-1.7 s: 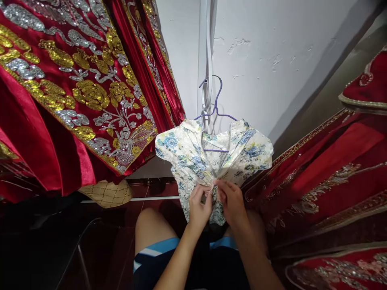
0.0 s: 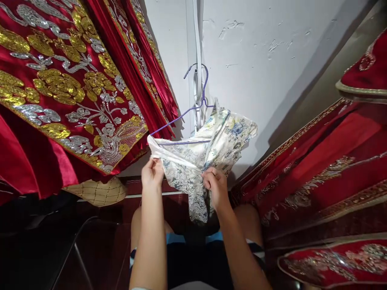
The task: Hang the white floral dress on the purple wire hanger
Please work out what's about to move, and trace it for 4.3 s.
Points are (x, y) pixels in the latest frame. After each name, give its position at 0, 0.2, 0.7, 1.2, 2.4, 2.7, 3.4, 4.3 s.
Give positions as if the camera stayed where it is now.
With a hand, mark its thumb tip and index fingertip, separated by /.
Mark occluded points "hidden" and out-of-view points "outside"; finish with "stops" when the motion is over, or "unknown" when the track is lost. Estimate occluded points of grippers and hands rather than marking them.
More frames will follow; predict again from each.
white floral dress: (204, 161) (211, 163) (208, 206) (218, 199) (195, 168) (190, 168) (206, 169) (215, 169)
purple wire hanger: (197, 117) (191, 118) (197, 117) (197, 117) (197, 117) (207, 120) (208, 117) (206, 117)
left hand: (154, 152)/(153, 153) (170, 166)/(171, 170) (213, 185)/(216, 189) (208, 209)/(207, 208) (150, 155)/(146, 162) (150, 135)/(139, 141) (177, 126)/(171, 135) (165, 137)/(164, 126)
right hand: (204, 173)/(207, 181) (211, 183)/(215, 192) (215, 179)/(204, 187) (218, 179)/(220, 174) (219, 144)/(222, 148) (218, 145)/(221, 148) (249, 134)/(255, 118) unknown

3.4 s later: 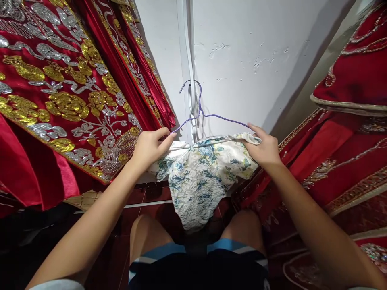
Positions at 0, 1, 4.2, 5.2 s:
white floral dress: (203, 176) (211, 175) (181, 173) (194, 170)
purple wire hanger: (203, 126) (200, 127) (189, 126) (184, 125)
left hand: (174, 136)/(168, 144) (163, 146)/(161, 136) (179, 207)/(181, 207) (194, 206)/(197, 207)

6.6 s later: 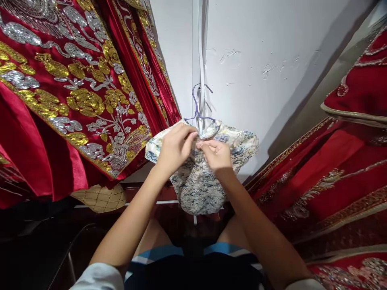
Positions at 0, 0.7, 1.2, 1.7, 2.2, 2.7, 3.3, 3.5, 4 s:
white floral dress: (203, 168) (201, 168) (204, 184) (203, 232) (201, 227) (194, 194) (191, 184) (193, 182) (189, 186)
purple wire hanger: (198, 121) (191, 128) (185, 127) (196, 132) stops
right hand: (199, 144)/(196, 148) (200, 189)/(198, 195) (215, 207)/(222, 217) (220, 198)/(198, 209) (206, 218)/(200, 218) (219, 152)/(216, 137) (223, 155)/(226, 159) (224, 153)/(229, 157) (215, 153)/(225, 159)

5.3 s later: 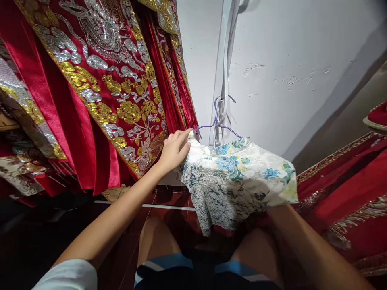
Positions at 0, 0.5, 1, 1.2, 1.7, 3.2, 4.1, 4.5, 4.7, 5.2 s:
white floral dress: (231, 181) (228, 177) (170, 236) (159, 236) (222, 191) (216, 181) (219, 186) (222, 187) (222, 188) (214, 186)
purple wire hanger: (218, 134) (221, 124) (160, 174) (168, 194) (243, 139) (223, 129) (230, 140) (230, 140) (230, 140) (224, 137)
left hand: (189, 142)/(193, 129) (186, 134)/(189, 133) (178, 138)/(186, 158) (200, 153)/(204, 177) unknown

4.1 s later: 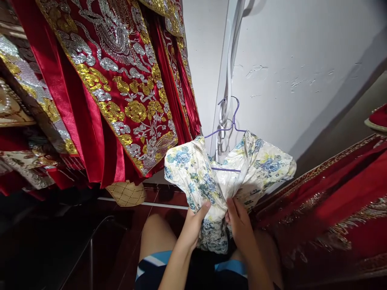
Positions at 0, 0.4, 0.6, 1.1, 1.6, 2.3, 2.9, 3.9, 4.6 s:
white floral dress: (221, 185) (223, 186) (223, 187) (215, 185) (225, 182) (225, 180) (223, 179) (217, 175) (221, 182)
purple wire hanger: (230, 141) (230, 141) (230, 141) (226, 138) (233, 130) (233, 130) (233, 130) (228, 136) (227, 141)
left hand: (210, 201)/(204, 191) (213, 204)/(206, 194) (215, 204)/(212, 197) (199, 201)/(186, 192) (221, 216)/(222, 220) (230, 225)/(228, 234) (237, 154)/(240, 144) (182, 126)/(184, 135) (168, 152)/(171, 145)
right hand: (227, 198)/(226, 213) (226, 215)/(226, 223) (225, 215)/(228, 224) (229, 210)/(231, 223) (218, 216)/(223, 228) (237, 142)/(233, 148) (243, 149)/(242, 158) (229, 173)/(236, 184) (224, 195)/(231, 204)

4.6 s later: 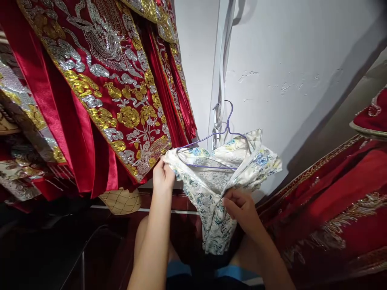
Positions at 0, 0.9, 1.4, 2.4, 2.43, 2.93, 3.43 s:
white floral dress: (219, 185) (222, 238) (228, 246) (204, 198) (205, 198) (212, 197) (221, 196)
purple wire hanger: (223, 145) (220, 142) (220, 142) (220, 142) (220, 142) (237, 146) (233, 142)
left hand: (164, 157)/(167, 150) (229, 223)/(229, 234) (223, 233)/(226, 231) (170, 184)/(171, 189) (170, 183)/(172, 187) (199, 150)/(201, 143) (199, 149)/(194, 157)
right hand: (221, 200)/(229, 209) (224, 224)/(222, 225) unknown

